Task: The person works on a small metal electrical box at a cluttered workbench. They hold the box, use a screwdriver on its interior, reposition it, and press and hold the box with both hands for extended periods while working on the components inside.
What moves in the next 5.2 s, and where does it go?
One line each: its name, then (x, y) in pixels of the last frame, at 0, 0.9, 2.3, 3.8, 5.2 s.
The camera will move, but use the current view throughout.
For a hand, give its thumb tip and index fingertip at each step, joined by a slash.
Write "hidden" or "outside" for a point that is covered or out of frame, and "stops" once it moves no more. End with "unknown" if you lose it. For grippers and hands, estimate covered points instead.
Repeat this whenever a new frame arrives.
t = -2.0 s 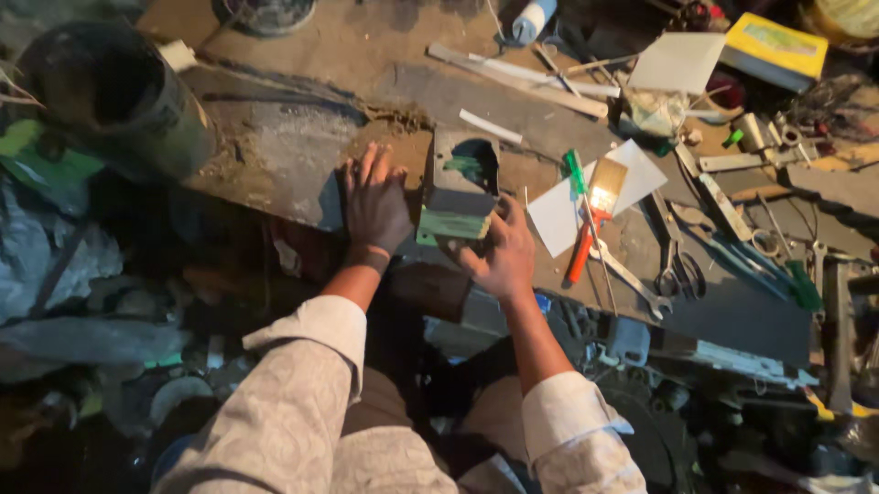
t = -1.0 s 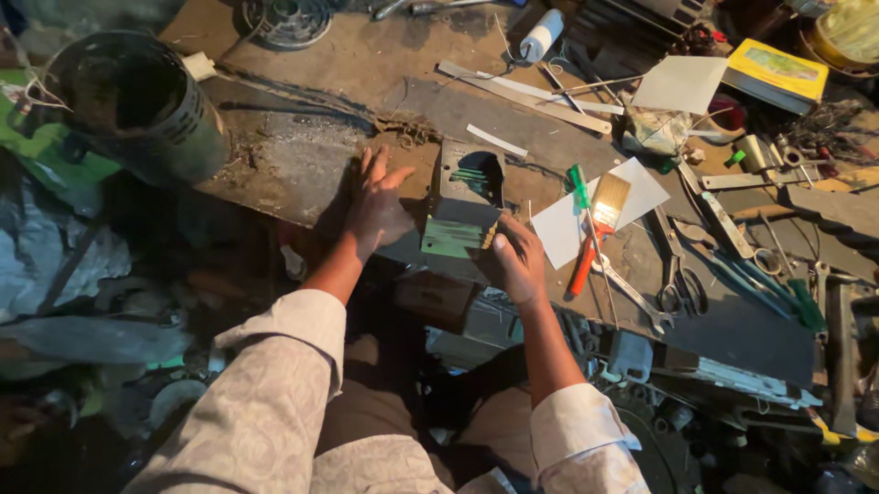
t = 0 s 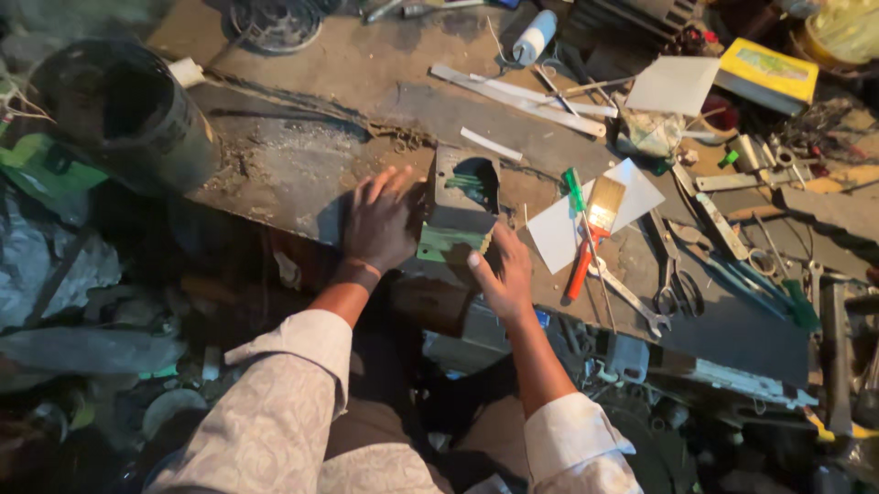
left hand: (423, 212)/(423, 181) (412, 234)/(409, 224) (409, 208)/(401, 172) (418, 207)/(400, 175) (418, 213)/(403, 178)
right hand: (471, 255)/(482, 219) (471, 257)/(476, 226) (464, 260)/(475, 224) (484, 220)/(495, 206) (503, 221)/(482, 222)

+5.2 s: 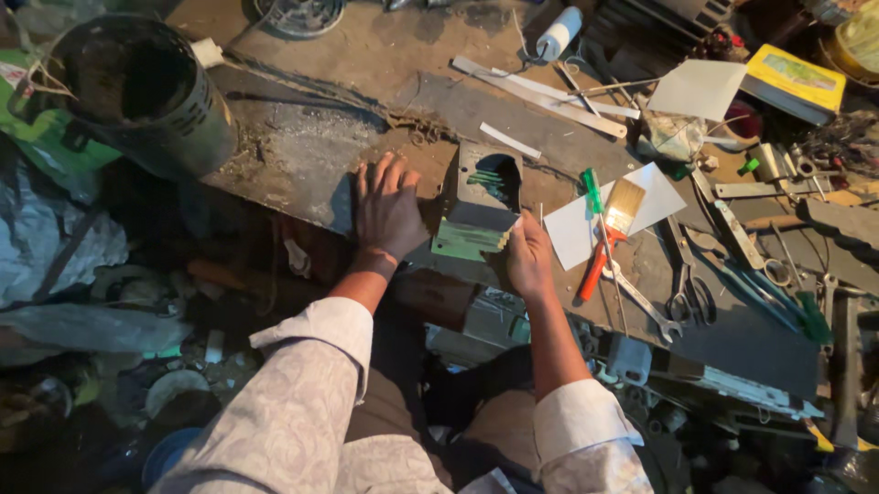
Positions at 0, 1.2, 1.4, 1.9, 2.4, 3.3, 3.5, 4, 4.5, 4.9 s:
left hand: (432, 207)/(420, 171) (434, 199)/(421, 168) (432, 204)/(422, 172) (441, 202)/(444, 167) (441, 204)/(425, 171) stops
right hand: (517, 219)/(495, 218) (504, 222)/(495, 224) (501, 232)/(490, 221) (512, 249)/(491, 221) (503, 238)/(492, 219) (507, 247)/(495, 214) (503, 249)/(492, 219) (503, 244)/(489, 219) stops

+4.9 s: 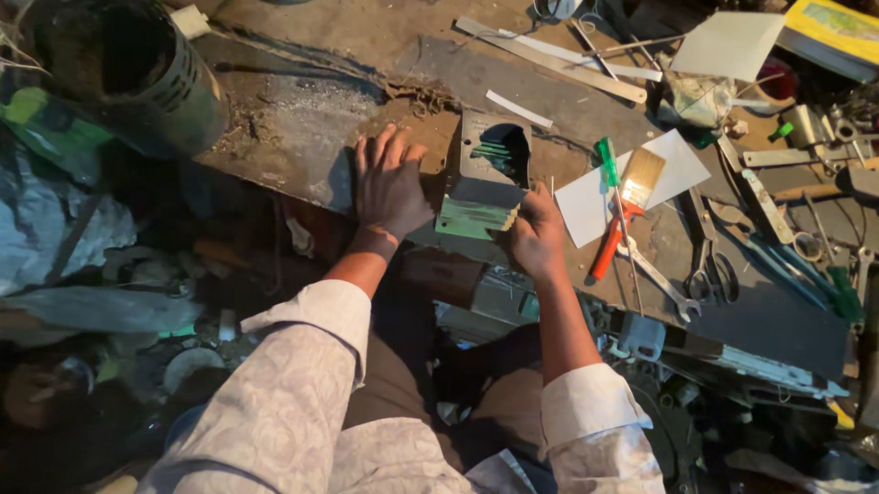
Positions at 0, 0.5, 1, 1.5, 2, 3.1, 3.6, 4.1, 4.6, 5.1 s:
left hand: (439, 180)/(425, 147) (436, 181)/(425, 162) (442, 177)/(433, 149) (435, 177)/(430, 160) (452, 234)/(443, 179) (460, 230)/(445, 173) (461, 228)/(448, 170) (461, 228)/(446, 166) (461, 229)/(447, 172) (412, 182)/(413, 151)
right hand: (512, 214)/(498, 193) (514, 215)/(504, 193) (515, 219)/(495, 196) (508, 216)/(496, 196) (491, 243)/(508, 191) (474, 234)/(481, 200) (479, 238)/(483, 201) (476, 239)/(485, 200) (491, 236)/(494, 200) (503, 190)/(518, 189)

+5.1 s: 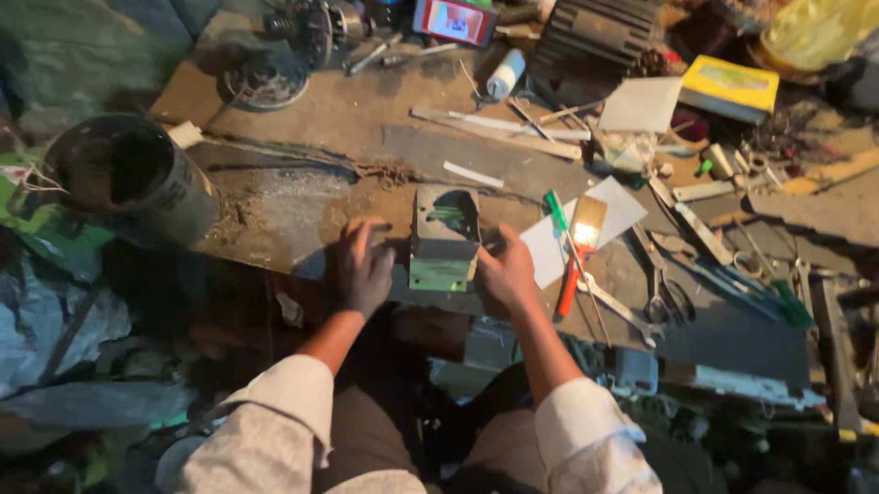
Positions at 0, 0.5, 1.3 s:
left hand: (388, 247)/(386, 220) (406, 250)/(403, 222) (396, 249)/(403, 225)

